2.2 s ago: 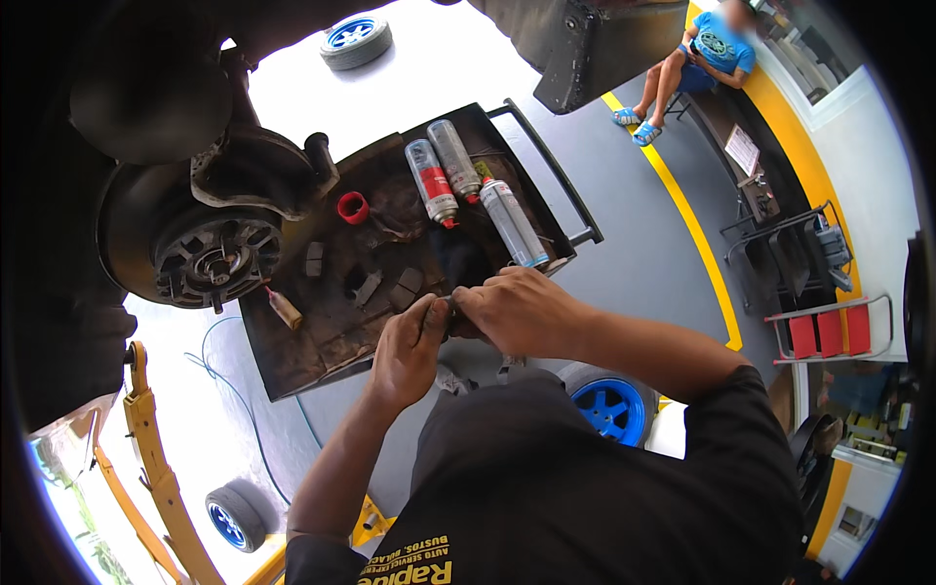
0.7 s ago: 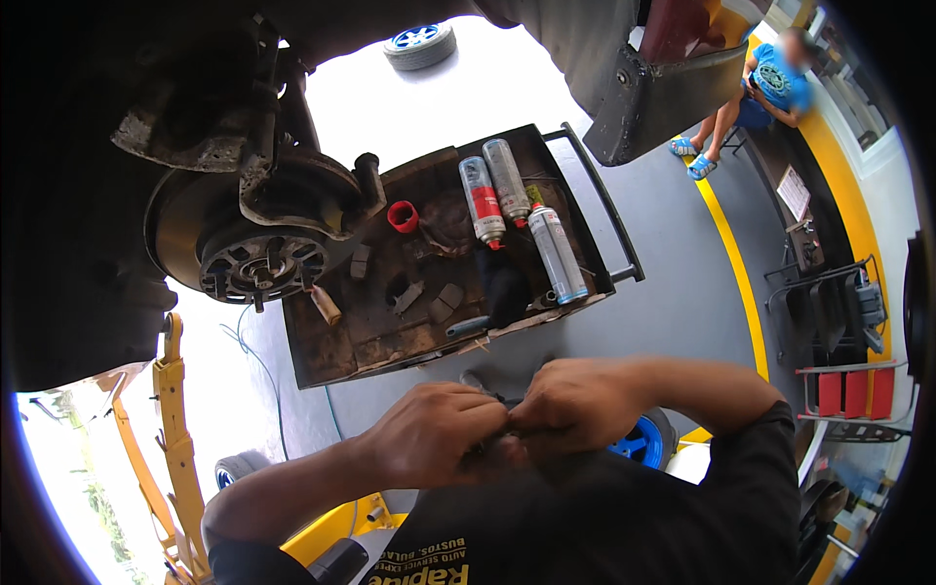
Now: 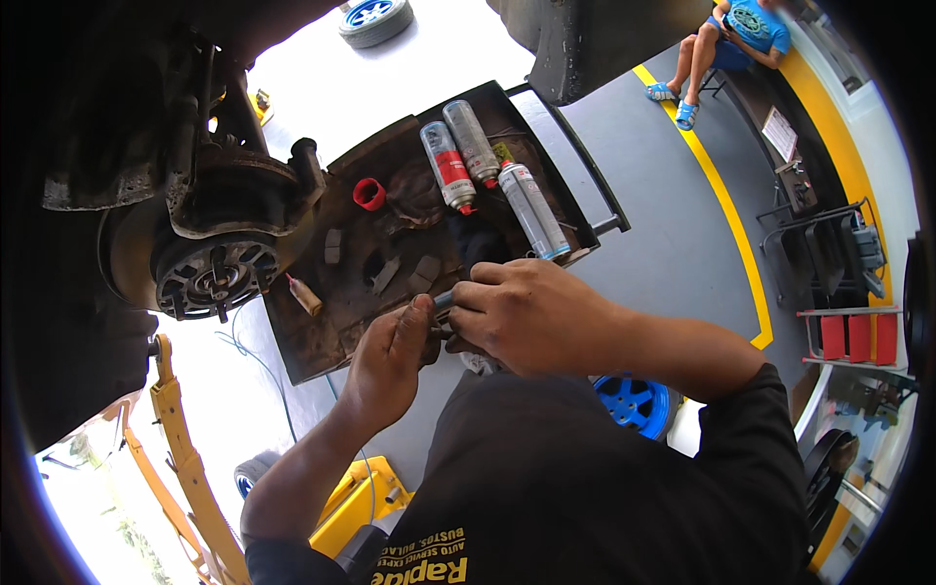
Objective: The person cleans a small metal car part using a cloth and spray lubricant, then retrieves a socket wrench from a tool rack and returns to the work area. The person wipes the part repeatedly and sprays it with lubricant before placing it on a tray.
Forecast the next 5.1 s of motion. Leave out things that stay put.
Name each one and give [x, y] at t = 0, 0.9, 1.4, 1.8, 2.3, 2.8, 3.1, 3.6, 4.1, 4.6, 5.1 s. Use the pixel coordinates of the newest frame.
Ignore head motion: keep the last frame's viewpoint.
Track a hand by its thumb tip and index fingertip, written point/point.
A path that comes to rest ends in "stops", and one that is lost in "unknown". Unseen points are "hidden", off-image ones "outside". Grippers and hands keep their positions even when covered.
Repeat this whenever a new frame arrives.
small metal caliper pin: [440, 319] [463, 298] [464, 311] [466, 284] [480, 276] [474, 281] [465, 284] [453, 280] [442, 275] hidden hidden
dark sandpaper sheet: [443, 303] [549, 245] [519, 321] [507, 296] [504, 267] [510, 268] [500, 259] [474, 276] [481, 241] [480, 276] [481, 289]
left hand: [418, 304]/[429, 348] [425, 296]/[457, 326] [431, 292]/[465, 324] [438, 279]/[475, 310] [458, 280]/[489, 296] [453, 273]/[483, 299] [454, 279]/[481, 285] [434, 290]/[457, 290] [438, 288]/[446, 290] [410, 280]/[444, 316] [412, 288]/[447, 323]
right hand: [466, 353]/[470, 320] [562, 204]/[545, 213] [502, 311]/[473, 281] [496, 281]/[475, 243] [487, 289]/[470, 227] [473, 254]/[504, 246] [458, 263]/[494, 255] [445, 266]/[479, 252] [437, 256]/[474, 240] [443, 261]/[480, 251] [446, 255]/[485, 247]

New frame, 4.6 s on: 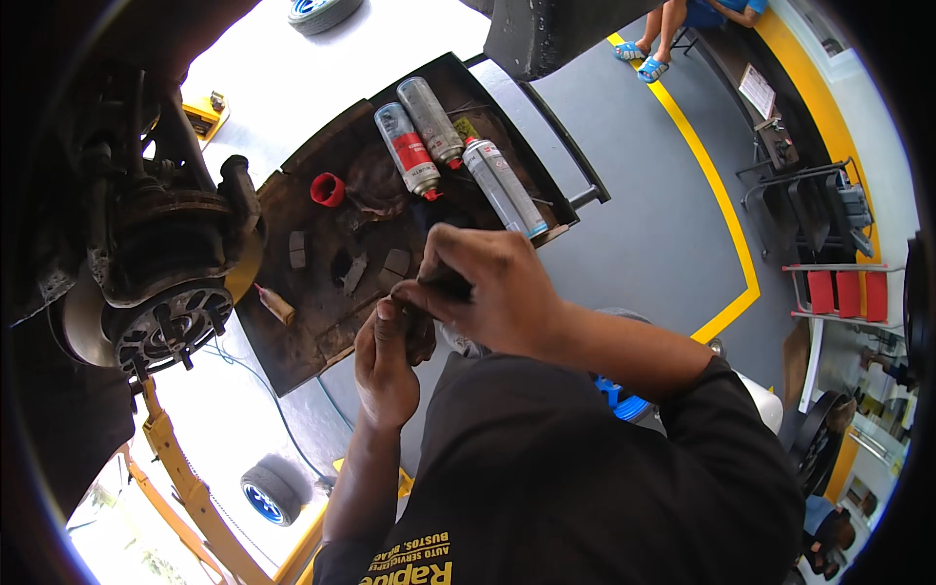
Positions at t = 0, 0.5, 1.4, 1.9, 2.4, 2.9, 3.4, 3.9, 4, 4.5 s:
small metal caliper pin: hidden hidden hidden [427, 311] [421, 314] [415, 340] [423, 344] [437, 337] [434, 346] [454, 324]
dark sandpaper sheet: [449, 284] [451, 299] [454, 304] [469, 273] [470, 267] [459, 314] [467, 322] [516, 312] [500, 329] [500, 289]
left hand: [372, 297]/[415, 328] [375, 305]/[419, 335] [412, 323]/[414, 308] [394, 314]/[436, 337] [387, 310]/[420, 352] [398, 324]/[423, 356] [405, 328]/[443, 353] [393, 340]/[430, 386] [400, 339]/[432, 382] [452, 351]/[453, 315]
right hand: [406, 271]/[445, 255] [408, 265]/[451, 251] [420, 292]/[461, 276] [428, 279]/[471, 264] [421, 297]/[461, 278] [419, 321]/[457, 300] [426, 326]/[463, 306] [467, 300]/[490, 282] [456, 327]/[485, 303] [456, 305]/[487, 284]

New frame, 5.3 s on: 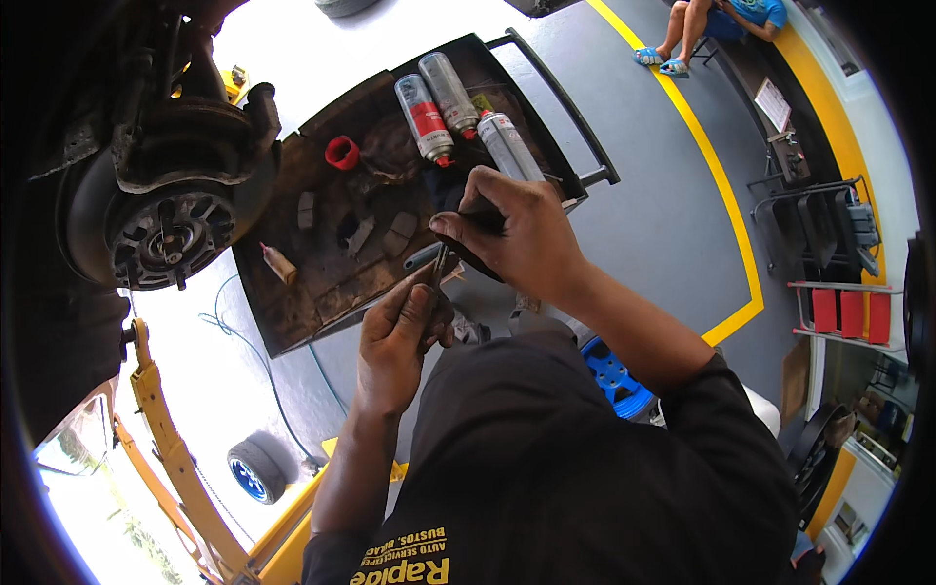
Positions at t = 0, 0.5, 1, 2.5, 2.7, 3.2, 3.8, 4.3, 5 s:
small metal caliper pin: [439, 269] [433, 288] [441, 270] [425, 260] [420, 253] [409, 278] [426, 262] [438, 265] [430, 272]
dark sandpaper sheet: [480, 234] [471, 261] [483, 232] [466, 226] [456, 213] [442, 258] [469, 223] [482, 226] [465, 239]
left hand: [417, 283]/[448, 273] [417, 276]/[451, 279] [414, 282]/[448, 277] [417, 282]/[430, 254] [416, 280]/[420, 243] [421, 289]/[415, 245] [434, 291]/[422, 241] [420, 280]/[450, 256] [428, 284]/[429, 253]
right hand: [432, 247]/[471, 230] [433, 249]/[469, 234] [436, 246]/[477, 236] [416, 249]/[455, 233] [412, 230]/[448, 216] [403, 250]/[444, 230] [422, 233]/[451, 216] [438, 236]/[455, 214] [425, 244]/[467, 223]

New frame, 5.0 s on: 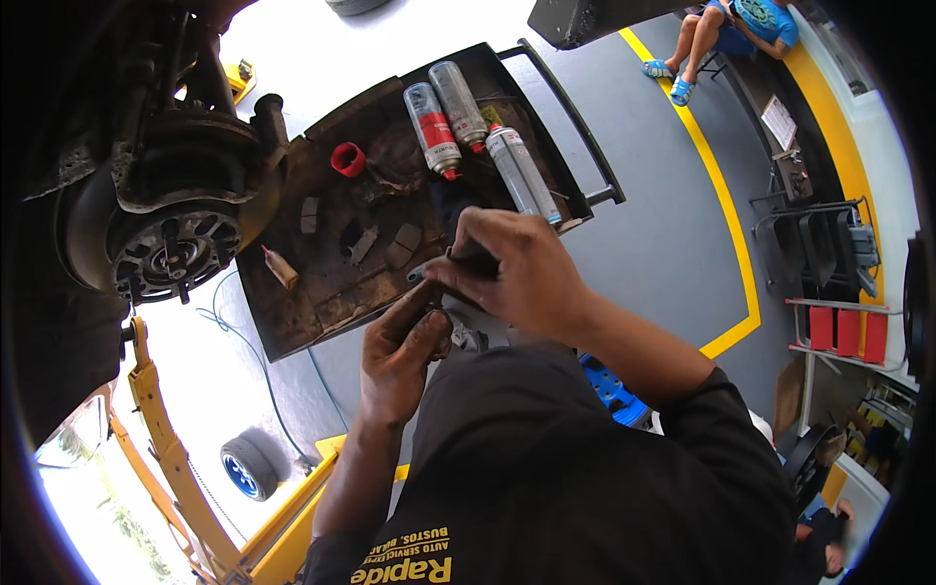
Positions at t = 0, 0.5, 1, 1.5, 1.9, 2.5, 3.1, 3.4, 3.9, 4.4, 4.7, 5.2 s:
small metal caliper pin: [436, 294] [433, 280] [433, 285] [434, 291] [441, 273] [441, 268] [427, 272] [436, 259] [437, 261] [447, 260] stops
dark sandpaper sheet: [474, 265] [477, 253] [470, 274] [474, 266] [483, 253] [479, 230] [459, 232] [473, 208] [483, 211] [518, 215] [513, 224] [487, 243]
left hand: [435, 308]/[436, 273] [425, 301]/[433, 271] [426, 304]/[426, 269] [417, 300]/[442, 275] [433, 299]/[448, 274] [437, 292]/[440, 267] [411, 279]/[433, 265] [410, 271]/[437, 274] [411, 266]/[443, 274] [439, 272]/[445, 257] [439, 280]/[444, 256] [430, 280]/[434, 256]
right hand: [433, 268]/[476, 250] [431, 256]/[476, 245] [427, 260]/[472, 249] [432, 272]/[478, 251] [433, 277]/[479, 247] [425, 261]/[474, 242] [423, 241]/[471, 227] [425, 232]/[476, 223] [431, 227]/[480, 217] [452, 235]/[502, 224] [442, 243]/[497, 226] [435, 237]/[487, 224]

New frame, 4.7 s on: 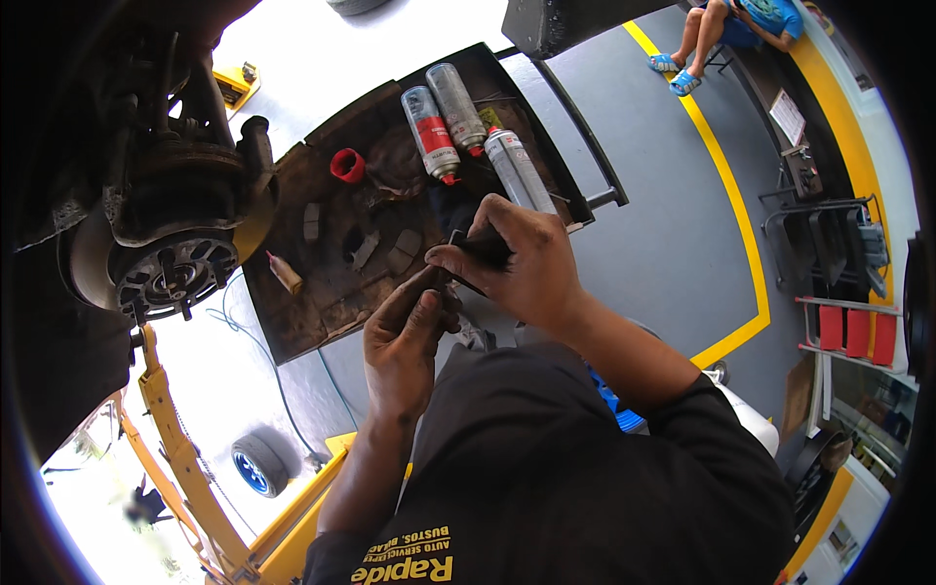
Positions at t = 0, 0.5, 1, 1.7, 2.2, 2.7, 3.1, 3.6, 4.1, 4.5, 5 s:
small metal caliper pin: [445, 272] [438, 269] [428, 269] [431, 258] [427, 272] [349, 318] [323, 309] [372, 276] [410, 230] [405, 221] [406, 221]
dark sandpaper sheet: [484, 253] [450, 275] [443, 239] [439, 215] [426, 229] [434, 256] [434, 250] [435, 242] stops
silver spray can with blue base band: [521, 175] [521, 175] [521, 175] [521, 175] [521, 175] [521, 175] [521, 175] [531, 168] [488, 258] [459, 244] [450, 250]
left hand: [429, 294]/[437, 268] [421, 294]/[427, 268] [416, 292]/[418, 265] [422, 285]/[419, 265] [422, 293]/[416, 274] [342, 338]/[342, 326] [317, 327]/[317, 313] [359, 291]/[362, 280] [403, 244]/[399, 231] [404, 235]/[398, 222] [399, 231]/[396, 224]
right hand: [432, 258]/[486, 240] [424, 252]/[476, 238] [416, 252]/[466, 237] [417, 236]/[464, 227] [420, 250]/[462, 233] [427, 233]/[433, 219] [397, 181]/[406, 169] [523, 147]/[554, 93] [470, 256]/[456, 188] [449, 259]/[431, 203] [442, 259]/[426, 203]

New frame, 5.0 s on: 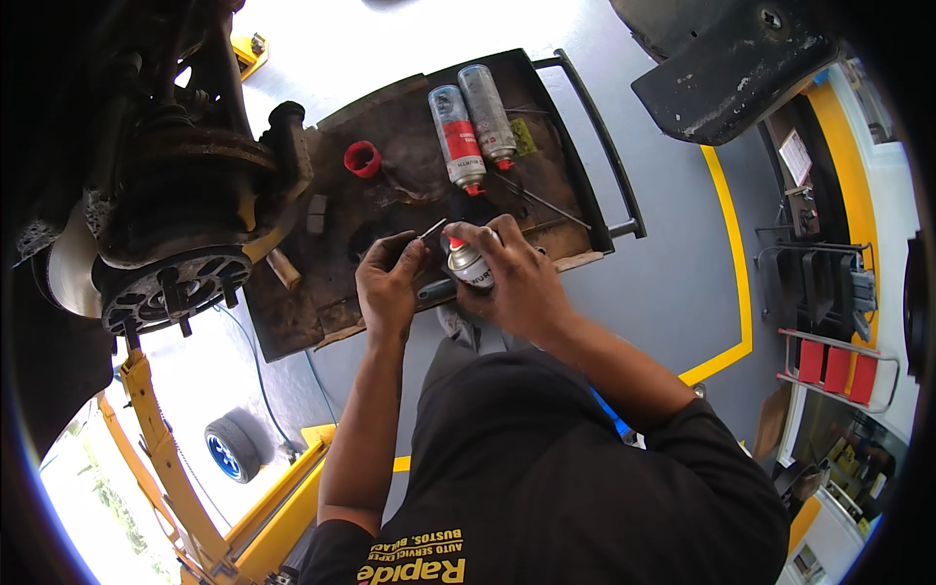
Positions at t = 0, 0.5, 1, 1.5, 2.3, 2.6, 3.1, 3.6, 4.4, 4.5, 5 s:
small metal caliper pin: [429, 233] [421, 230] [420, 233] [415, 241] [422, 231] [426, 230] [419, 242] [398, 270] [369, 279] [362, 279] [345, 309]
silver spray can with blue base band: [477, 272] [485, 253] [467, 274] [518, 249] [466, 272] [465, 271] [556, 212] [576, 199] [593, 205] stops
left hand: [420, 242]/[416, 234] [415, 250]/[410, 237] [408, 262]/[413, 248] [400, 259]/[399, 245] [404, 233]/[406, 239] [410, 237]/[411, 239] [397, 252]/[402, 250] [388, 286]/[390, 277] [368, 292]/[376, 275] [360, 295]/[369, 277] [347, 343]/[347, 303]
right hand: [467, 280]/[458, 221] [472, 267]/[470, 207] [465, 286]/[451, 223] [492, 257]/[490, 194] [462, 279]/[457, 217] [465, 278]/[459, 216] [531, 208]/[552, 143] [549, 207]/[558, 163] [483, 214]/[489, 184] [477, 234]/[485, 198] [466, 245]/[478, 213]

